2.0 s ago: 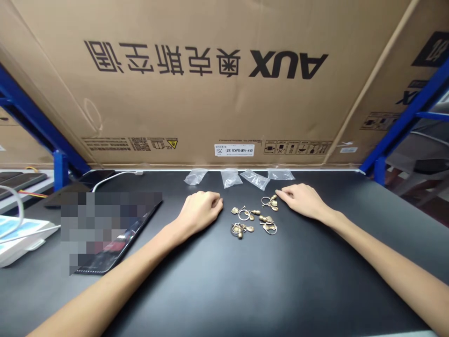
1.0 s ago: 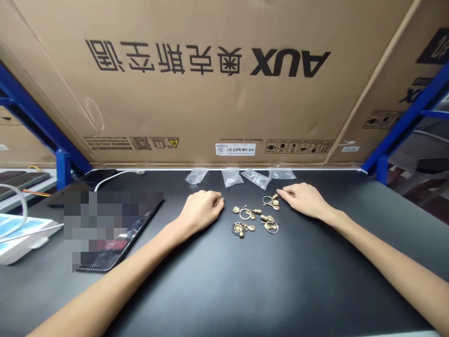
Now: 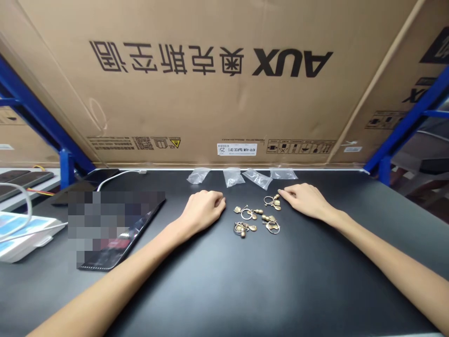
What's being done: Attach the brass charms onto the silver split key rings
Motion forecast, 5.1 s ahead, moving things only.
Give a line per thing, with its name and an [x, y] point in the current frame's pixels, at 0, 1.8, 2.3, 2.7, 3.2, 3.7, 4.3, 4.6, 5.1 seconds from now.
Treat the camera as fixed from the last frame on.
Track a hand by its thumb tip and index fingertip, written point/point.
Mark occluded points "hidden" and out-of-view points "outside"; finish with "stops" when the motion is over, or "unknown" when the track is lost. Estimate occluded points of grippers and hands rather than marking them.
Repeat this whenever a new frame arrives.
silver split key ring: [239, 227] [239, 227] [237, 227] [239, 212] [239, 194] [237, 203] [240, 203] [242, 205] [244, 204]
brass charm bunch: [244, 229] [244, 229] [241, 229] [244, 220] [236, 208] [247, 207] [259, 214] [258, 211] [258, 209]
right hand: [280, 191]/[291, 204] [281, 189]/[290, 203] [281, 189]/[289, 204] [285, 176]/[286, 188] [240, 196]/[230, 192] [248, 204]/[243, 218] [248, 206]/[245, 219] [249, 205]/[247, 221] [250, 206]/[251, 222]

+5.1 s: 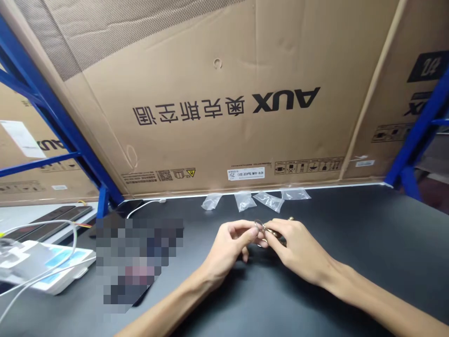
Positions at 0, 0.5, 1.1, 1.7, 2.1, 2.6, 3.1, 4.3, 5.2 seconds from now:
silver split key ring: [259, 229] [260, 233] [259, 228] [257, 241] [254, 243] [249, 247] [244, 250] stops
brass charm bunch: [274, 234] [271, 243] [267, 237] [268, 245] [269, 250] [272, 270] stops
silver split key ring: [262, 238] [262, 238] [262, 238] [262, 238] [262, 238] [262, 238] [260, 225] [260, 232] [257, 229]
brass charm bunch: [270, 237] [270, 237] [270, 237] [270, 237] [270, 237] [270, 237] [276, 239] [267, 240] [263, 246]
left hand: [262, 228]/[265, 234] [254, 238]/[258, 242] [255, 228]/[260, 231] [253, 237]/[271, 231] unknown
right hand: [264, 231]/[268, 248] [262, 237]/[269, 258] [262, 237]/[265, 252] [258, 245]/[268, 263] [266, 252]/[275, 266] [272, 232]/[283, 246] [261, 236]/[256, 229] [263, 234]/[269, 252] [259, 240]/[268, 258]

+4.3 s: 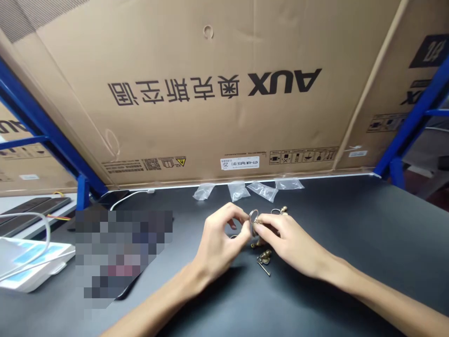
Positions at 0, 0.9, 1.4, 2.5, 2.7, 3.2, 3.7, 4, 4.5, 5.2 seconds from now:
silver split key ring: [253, 222] [250, 219] [250, 222] [238, 225] stops
brass charm bunch: [260, 230] [256, 236] [256, 241] [254, 235] stops
silver split key ring: hidden hidden hidden [284, 243] [282, 240] [289, 243] [277, 233] [274, 232] [262, 221] [253, 220]
brass charm bunch: hidden hidden hidden [277, 236] [277, 235] [280, 241] [278, 240] [276, 239] [261, 232] [258, 229]
left hand: [249, 222]/[251, 227] [249, 217]/[253, 217] [242, 220]/[254, 216] [236, 217]/[243, 215] [237, 217]/[244, 215] [239, 218]/[246, 217] [240, 219]/[247, 217] [242, 219]/[249, 218] [257, 224]/[262, 223] [253, 217]/[256, 227]
right hand: [256, 224]/[262, 241] [251, 230]/[261, 247] [254, 230]/[265, 249] [280, 239]/[287, 241] [280, 232]/[284, 236] [287, 236]/[290, 240] [288, 236]/[296, 238] [278, 223]/[279, 226] [268, 217]/[271, 223] [254, 228]/[250, 225]

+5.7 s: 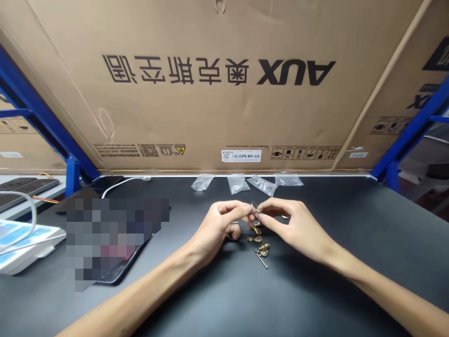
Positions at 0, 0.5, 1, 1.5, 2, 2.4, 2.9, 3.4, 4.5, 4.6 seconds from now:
silver split key ring: [253, 210] [254, 211] [253, 211] [257, 212] [252, 217] [254, 220] [224, 216] hidden hidden hidden
brass charm bunch: [257, 223] [258, 222] [255, 227] [267, 227] [256, 236] [265, 234] [281, 228] [279, 239] stops
silver split key ring: [275, 207] [275, 207] [275, 207] [275, 207] [275, 207] [275, 207] [275, 207] [276, 206] [253, 209] [253, 210]
brass charm bunch: [283, 205] [283, 205] [283, 205] [283, 205] [283, 205] [283, 205] [283, 205] [284, 207] [256, 222] [255, 223]
left hand: [254, 207]/[255, 219] [254, 211]/[256, 221] [253, 214]/[253, 220] [247, 222]/[251, 219] [251, 215]/[256, 216] [248, 219]/[265, 217] [219, 209]/[225, 215] [219, 209]/[216, 218] [258, 208]/[259, 218] [257, 209]/[259, 220]
right hand: [260, 216]/[255, 219] [261, 217]/[259, 223] [257, 220]/[256, 225] [265, 218]/[262, 226] [254, 227]/[255, 238] [259, 229]/[262, 240] [280, 231]/[283, 236] [283, 210]/[280, 209] [257, 218]/[247, 215] [256, 219]/[246, 220]

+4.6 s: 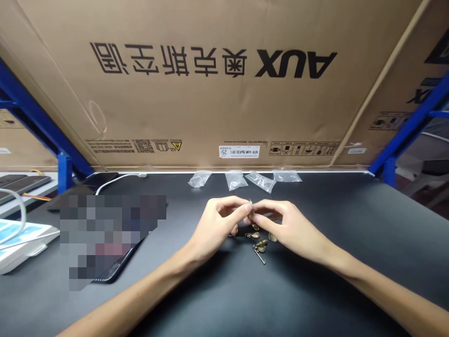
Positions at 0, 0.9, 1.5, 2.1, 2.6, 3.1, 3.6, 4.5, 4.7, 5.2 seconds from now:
silver split key ring: [250, 207] [252, 207] [255, 207] [251, 213] [251, 220] [223, 199] [223, 206] stops
brass charm bunch: [253, 220] [255, 224] [256, 222] [253, 227] [256, 228] [268, 198] [276, 208] [271, 211] stops
left hand: [254, 206]/[257, 216] [250, 212]/[253, 215] [245, 210]/[251, 208] [249, 209]/[254, 211] [243, 214]/[257, 217] [221, 195]/[230, 197] [219, 199]/[226, 201] [218, 186]/[219, 174] [209, 187]/[209, 207] [208, 194]/[205, 213]
right hand: [254, 216]/[243, 216] [255, 216]/[252, 225] [257, 214]/[257, 230] [252, 222]/[255, 240] [251, 223]/[257, 239] [271, 198]/[270, 210] [276, 210]/[275, 212] [295, 187]/[290, 179] [288, 193]/[288, 198] [284, 196]/[290, 208]

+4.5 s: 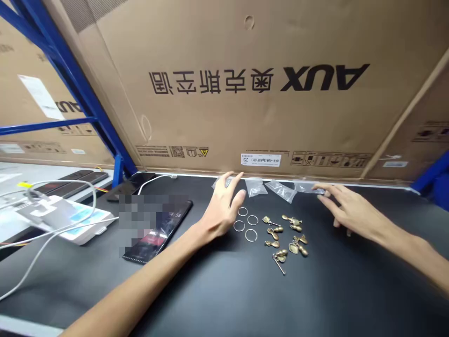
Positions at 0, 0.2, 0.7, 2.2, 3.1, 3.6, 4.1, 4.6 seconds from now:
silver split key ring: [243, 212] [243, 212] [243, 212] [242, 211] [259, 206] [285, 231] [287, 233] [288, 235]
left hand: [242, 190]/[242, 179] [232, 190]/[231, 209] [231, 197]/[228, 214] [240, 203]/[241, 204] [253, 212]/[252, 212] [287, 234]/[286, 245] [292, 238]/[291, 251] [293, 239]/[293, 252]
right hand: [318, 197]/[312, 188] [310, 202]/[310, 208] [306, 205]/[312, 218] [304, 209]/[312, 220] [292, 216]/[285, 211] [293, 228]/[278, 226] [295, 230]/[280, 229] [295, 232]/[280, 230]

